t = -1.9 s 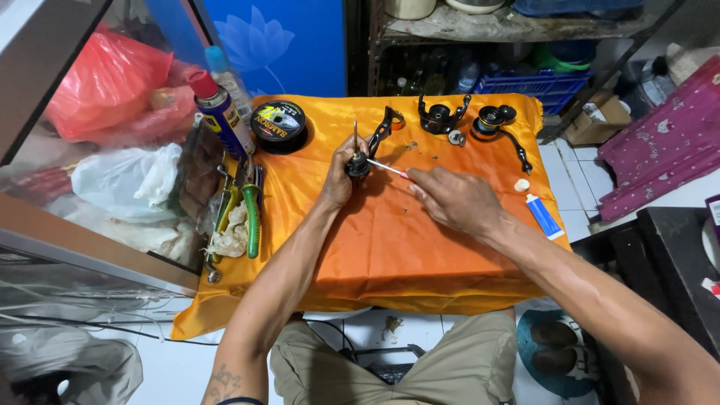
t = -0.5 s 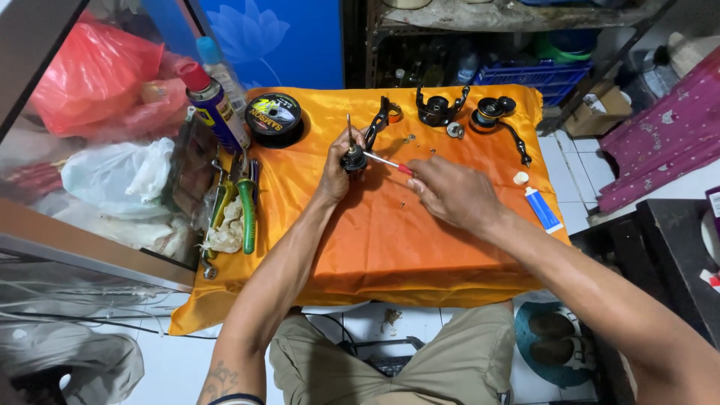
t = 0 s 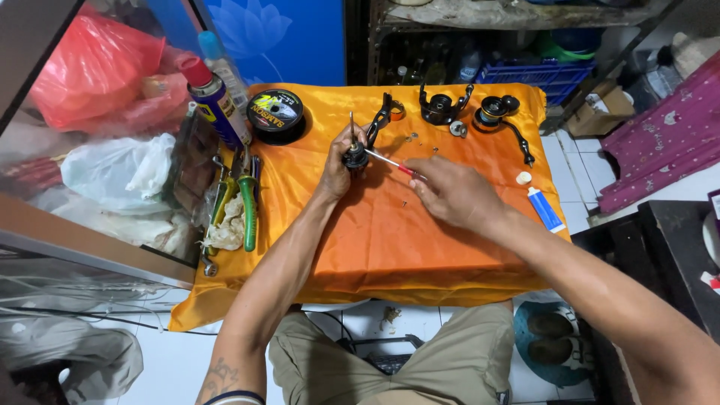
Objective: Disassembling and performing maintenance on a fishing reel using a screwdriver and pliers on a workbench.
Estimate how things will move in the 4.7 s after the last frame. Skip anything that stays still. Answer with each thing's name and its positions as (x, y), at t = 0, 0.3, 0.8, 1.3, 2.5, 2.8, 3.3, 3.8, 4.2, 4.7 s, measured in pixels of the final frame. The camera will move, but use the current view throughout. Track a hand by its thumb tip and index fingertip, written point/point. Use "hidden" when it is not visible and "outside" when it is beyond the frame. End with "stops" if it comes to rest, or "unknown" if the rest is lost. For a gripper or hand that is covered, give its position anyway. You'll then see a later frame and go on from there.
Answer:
black fishing reel body: (357, 156) (357, 157) (358, 156) (358, 157) (360, 160) (361, 160) (339, 144) (330, 145) stops
red-handled screwdriver: (404, 169) (403, 169) (404, 169) (415, 168) (399, 170) (400, 172) (448, 143) (483, 149) (494, 168) (494, 168)
left hand: (349, 138)/(363, 144) (349, 137)/(364, 144) (352, 139)/(366, 146) (351, 140)/(364, 146) (352, 145)/(362, 148) (355, 145)/(366, 150) (319, 128)/(340, 126) (303, 127)/(332, 123) (309, 126)/(339, 124) (310, 117)/(342, 116)
right hand: (414, 184)/(403, 167) (415, 177)/(407, 170) (413, 177)/(403, 166) (420, 190)/(401, 158) (410, 183)/(414, 179) (411, 176)/(415, 192) (451, 164)/(449, 151) (484, 175)/(489, 159) (413, 144)/(419, 115) (383, 89)/(366, 96)

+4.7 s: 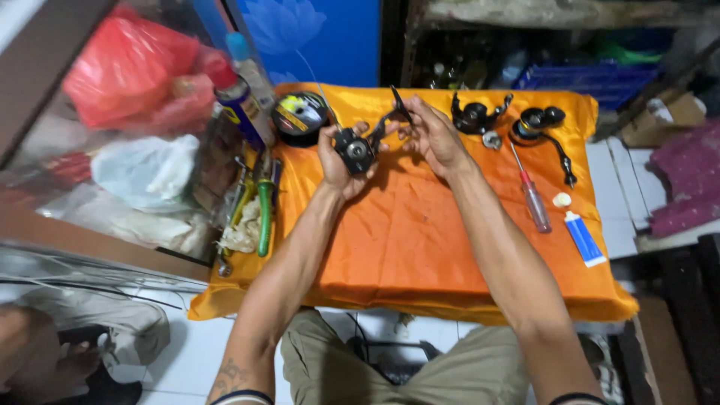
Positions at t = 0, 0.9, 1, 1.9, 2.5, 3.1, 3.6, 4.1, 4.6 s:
black fishing reel body: (357, 150) (364, 145) (362, 146) (359, 149) (356, 148) (369, 153) (368, 151) (345, 139) (360, 146)
left hand: (335, 123)/(368, 123) (334, 114)/(375, 124) (333, 113)/(373, 127) (329, 118)/(367, 132) (333, 132)/(361, 134) (390, 149)/(378, 140) (389, 144)/(378, 137) (366, 130)/(351, 128) (381, 138)/(367, 134)
right hand: (413, 98)/(395, 103) (417, 106)/(413, 102) (414, 109)/(412, 106) (422, 220)/(427, 213) (425, 217)/(424, 212) (455, 179)/(452, 171) (458, 183)/(453, 173) (468, 178)/(465, 166) (475, 172)/(473, 160)

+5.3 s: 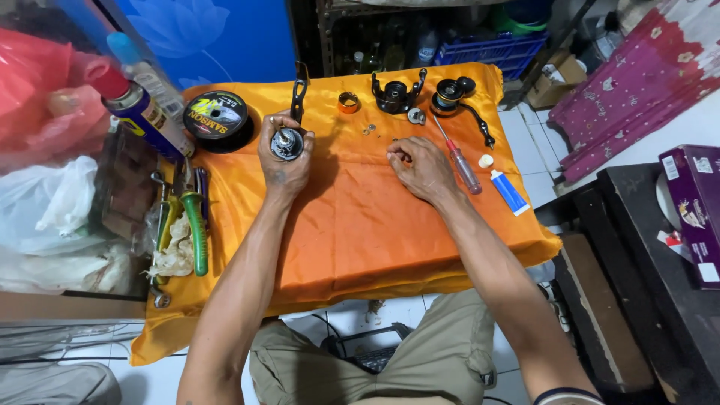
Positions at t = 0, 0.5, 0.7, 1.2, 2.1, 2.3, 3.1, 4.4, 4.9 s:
orange metal ring: (349, 102) (349, 102) (349, 102) (342, 107) (301, 120) (295, 129) (292, 136) (290, 149) (290, 149)
right hand: (392, 158)/(391, 153) (385, 162)/(383, 151) (361, 158)/(358, 125) (335, 119)/(341, 96) (300, 136)/(304, 95) (297, 141)/(304, 89) (288, 150)/(288, 113) (281, 164)/(289, 130) (280, 165)/(292, 131)

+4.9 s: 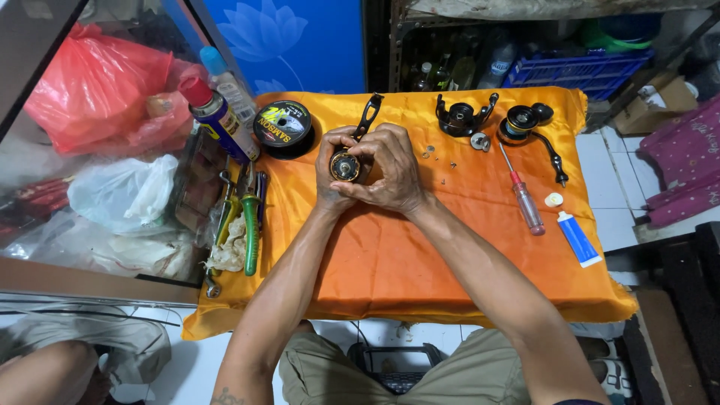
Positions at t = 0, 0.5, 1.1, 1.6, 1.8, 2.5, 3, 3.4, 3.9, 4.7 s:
black fishing reel body: (347, 163) (346, 163) (346, 164) (344, 163) (343, 163) (344, 161) (345, 157) (350, 155) (344, 148) (352, 157)
orange metal ring: (344, 168) (343, 168) (341, 167) (339, 167) (339, 167) (339, 165) (342, 161) (345, 159) (335, 138) (346, 144)
left hand: (373, 156)/(353, 146) (371, 155)/(351, 146) (367, 154)/(354, 143) (367, 152)/(351, 143) (367, 155)/(352, 144) (370, 150)/(354, 144) (366, 157)/(351, 147) (381, 158)/(358, 143) (357, 145)/(352, 133) (334, 133)/(363, 139)
right hand: (332, 182)/(348, 150) (336, 184)/(340, 149) (337, 184)/(338, 150) (334, 189)/(340, 145) (336, 185)/(338, 149) (335, 187)/(340, 142) (340, 175)/(343, 147) (340, 171)/(348, 143) (359, 156)/(355, 129) (347, 156)/(345, 137)

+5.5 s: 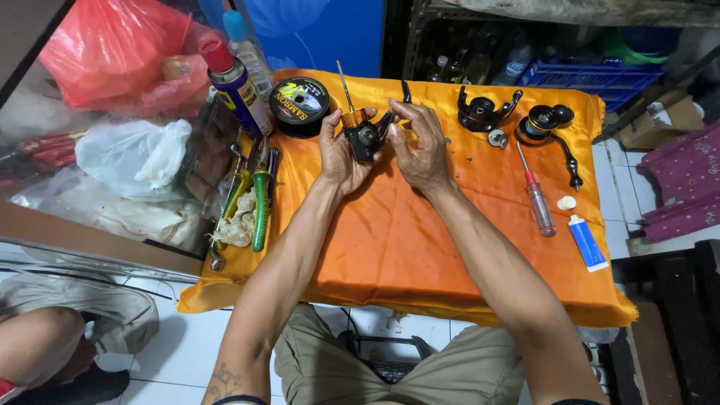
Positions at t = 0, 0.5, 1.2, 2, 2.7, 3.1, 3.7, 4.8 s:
black fishing reel body: (364, 137) (361, 143) (359, 137) (374, 141) (378, 146) (380, 148) (371, 152) (384, 158)
orange metal ring: (354, 119) (351, 125) (350, 124) (370, 146) (374, 150) (377, 152) (368, 157) (382, 162)
tiny screw: (458, 175) (458, 175) (458, 175) (458, 175) (458, 175) (458, 175) (456, 172) (395, 157)
left hand: (339, 110)/(376, 109) (335, 115)/(374, 111) (346, 114)/(361, 109) (399, 151)/(386, 142) (404, 156)/(391, 145) (406, 157)/(390, 146) (399, 161)/(384, 147) (408, 169)/(394, 152)
right hand: (394, 125)/(391, 101) (392, 130)/(388, 106) (426, 109)/(430, 94) (484, 128)/(484, 119) (478, 164)/(473, 163) (471, 163)/(469, 159) (461, 172)/(462, 171) (401, 155)/(396, 150)

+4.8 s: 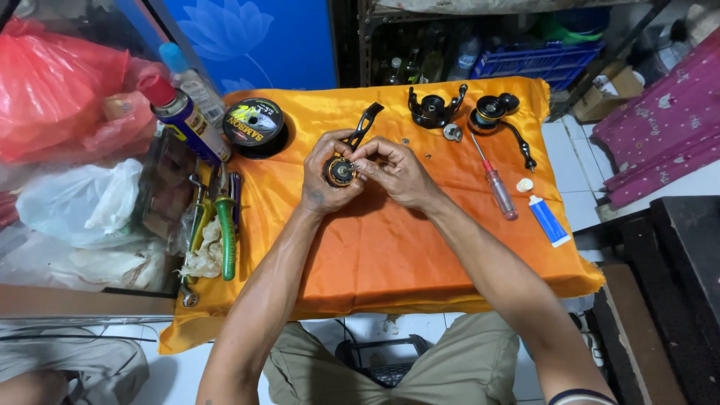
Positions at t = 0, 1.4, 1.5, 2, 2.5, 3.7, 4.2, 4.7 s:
black fishing reel body: (341, 168) (340, 169) (340, 168) (341, 168) (341, 169) (342, 169) (343, 169) (324, 155)
orange metal ring: (340, 172) (338, 173) (339, 173) (340, 172) (339, 172) (341, 172) (342, 172) (323, 160)
left hand: (366, 175)/(350, 161) (368, 176)/(350, 161) (368, 176)/(350, 161) (367, 177)/(350, 162) (369, 177)/(350, 161) (370, 175)/(351, 162) (371, 174)/(352, 162) (350, 158)/(335, 151)
right hand: (357, 163)/(351, 158) (354, 168)/(351, 160) (356, 168)/(351, 161) (356, 168)/(353, 162) (354, 172)/(350, 161) (355, 170)/(352, 162) (356, 171)/(354, 163) (437, 118)/(429, 111)

